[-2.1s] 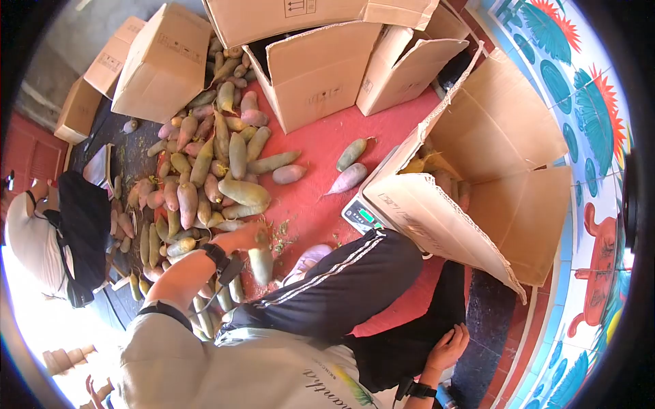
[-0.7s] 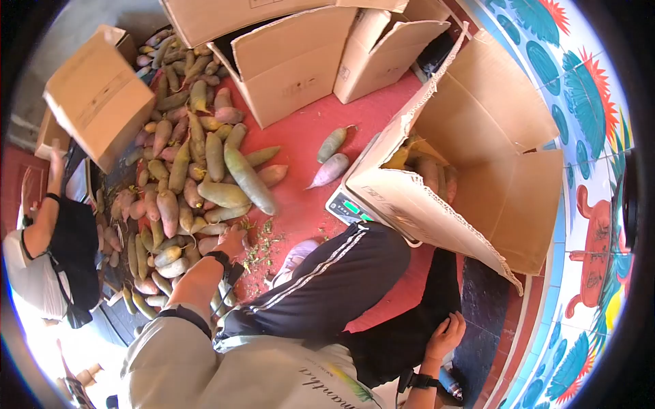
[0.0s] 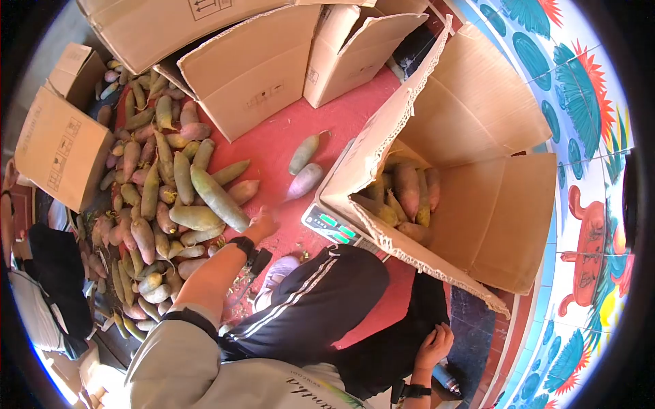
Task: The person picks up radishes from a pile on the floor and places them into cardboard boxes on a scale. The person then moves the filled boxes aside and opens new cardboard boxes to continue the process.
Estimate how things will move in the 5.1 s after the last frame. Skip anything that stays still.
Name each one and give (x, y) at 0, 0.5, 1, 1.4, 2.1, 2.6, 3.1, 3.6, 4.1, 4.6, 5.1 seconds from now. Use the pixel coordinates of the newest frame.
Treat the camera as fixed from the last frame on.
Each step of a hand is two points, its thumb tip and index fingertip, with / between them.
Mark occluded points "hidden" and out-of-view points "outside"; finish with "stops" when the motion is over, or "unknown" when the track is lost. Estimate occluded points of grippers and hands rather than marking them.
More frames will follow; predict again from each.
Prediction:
pink-purple radish: (304, 181) (305, 183) (299, 206) hidden hidden hidden hidden (245, 256) (218, 215) (186, 224) (192, 207)
left hand: (278, 223)/(274, 214) (283, 204)/(280, 208) (274, 221)/(273, 226) (246, 240)/(245, 247) (224, 240)/(225, 243) (217, 236)/(221, 228) (228, 241)/(228, 228) (228, 237)/(235, 244) (187, 204)/(196, 207) (156, 205)/(165, 203) (168, 191)/(173, 192)

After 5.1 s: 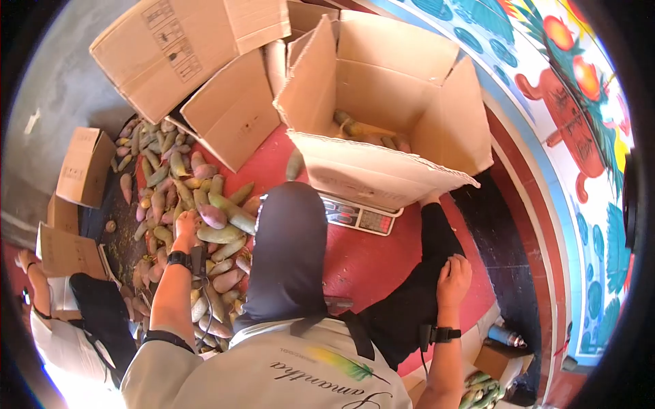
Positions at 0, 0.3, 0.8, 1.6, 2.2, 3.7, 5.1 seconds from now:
left hand: (192, 209)/(196, 210) (194, 209)/(197, 209) (193, 202)/(200, 204) (211, 195)/(216, 196) (210, 194)/(220, 195) (209, 192)/(219, 188) (313, 153)/(298, 121)
right hand: (450, 263)/(452, 258) (450, 263)/(452, 257) (449, 262)/(451, 258) (449, 264)/(452, 260) (450, 262)/(453, 258) (450, 259)/(453, 256) (440, 196)/(451, 177)

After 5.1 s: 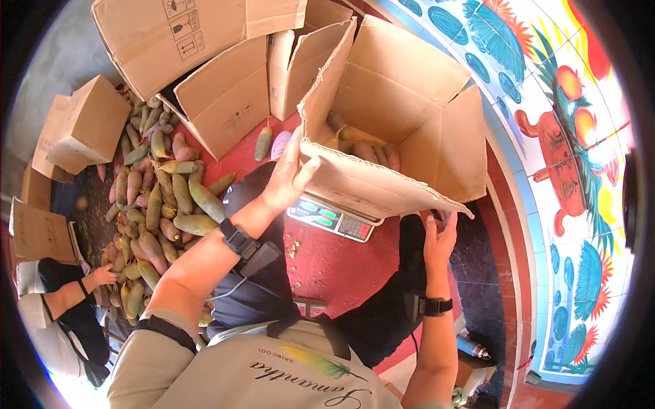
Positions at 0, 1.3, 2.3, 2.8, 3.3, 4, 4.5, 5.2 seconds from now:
brownish-pink radish: hidden hidden (208, 266) (200, 272) (202, 274) (220, 124) (305, 126) (371, 133)
left hand: (319, 160)/(305, 123) (263, 138)/(266, 114) (212, 258)/(203, 250) (227, 268)/(226, 260) (228, 277)/(226, 275) (217, 153)/(204, 125) (308, 151)/(301, 109) (214, 223)/(206, 213)
right hand: (432, 216)/(444, 199) (435, 261)/(441, 251) (443, 265)/(444, 259) stops

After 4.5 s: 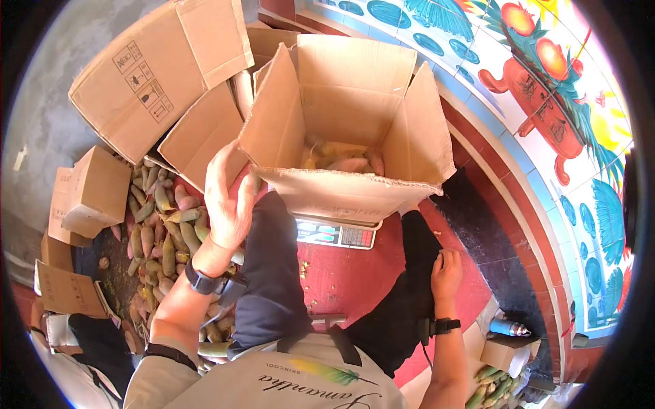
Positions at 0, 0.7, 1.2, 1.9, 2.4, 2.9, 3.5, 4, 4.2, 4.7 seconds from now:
pink-purple radish: (247, 277) (247, 277) (247, 277) (251, 282) (254, 292) (231, 258) (171, 138) (310, 145) hidden hidden
brownish-pink radish: (278, 153) (350, 142) stops
left hand: (253, 177)/(237, 145) (222, 259)/(213, 252) (232, 290)/(223, 282) (249, 284)/(248, 273) (251, 289)/(246, 284) (239, 291)/(237, 294) (137, 185)/(153, 185) (281, 129)/(293, 139) (292, 136)/(302, 137) (232, 193)/(218, 173)

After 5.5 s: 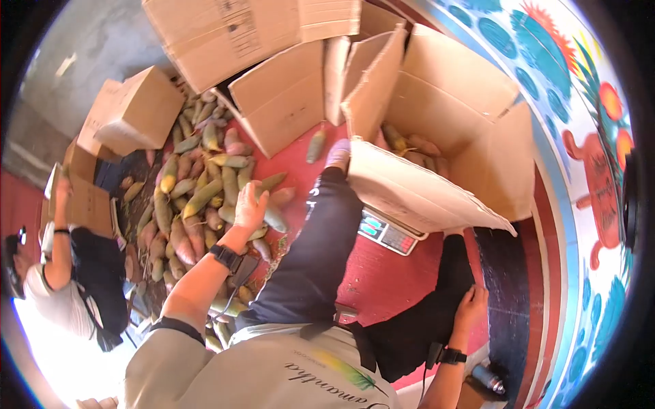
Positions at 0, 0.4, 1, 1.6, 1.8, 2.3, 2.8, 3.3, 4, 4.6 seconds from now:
yellow-green radish: hidden hidden hidden (222, 203) (220, 200) (249, 199) (264, 218) (265, 243) (261, 202) (334, 36)
left hand: (265, 193)/(259, 184) (238, 247)/(231, 242) (193, 231)/(184, 223) (224, 208)/(223, 208) (214, 195)/(217, 200) (226, 188)/(225, 196) (237, 222)/(240, 222) (249, 251)/(247, 250) (233, 188)/(237, 191) outside

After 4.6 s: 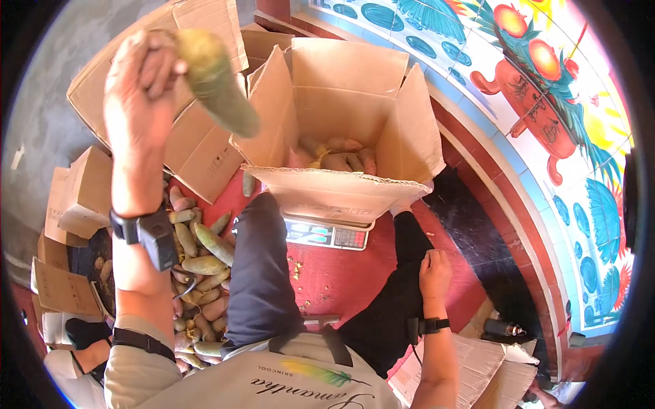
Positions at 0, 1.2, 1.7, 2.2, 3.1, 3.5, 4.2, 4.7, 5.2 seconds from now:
yellow-green radish: (216, 82) (330, 149) (330, 149) (330, 149) (330, 149) (330, 149) hidden hidden hidden
left hand: (136, 36)/(157, 38) (224, 193)/(222, 177) (241, 230)/(233, 208) (264, 238)/(262, 217) (267, 237)/(266, 216) (267, 240)/(263, 218) (274, 240)/(264, 222) (226, 265)/(214, 251) (241, 359)/(239, 349)
right hand: (429, 256)/(430, 255) (429, 255)/(429, 254) (428, 255)/(429, 255) (442, 260)/(444, 261) (434, 333)/(434, 333) (428, 338)/(436, 338) (472, 295)/(469, 298) (437, 220)/(441, 217) (424, 220)/(427, 218)

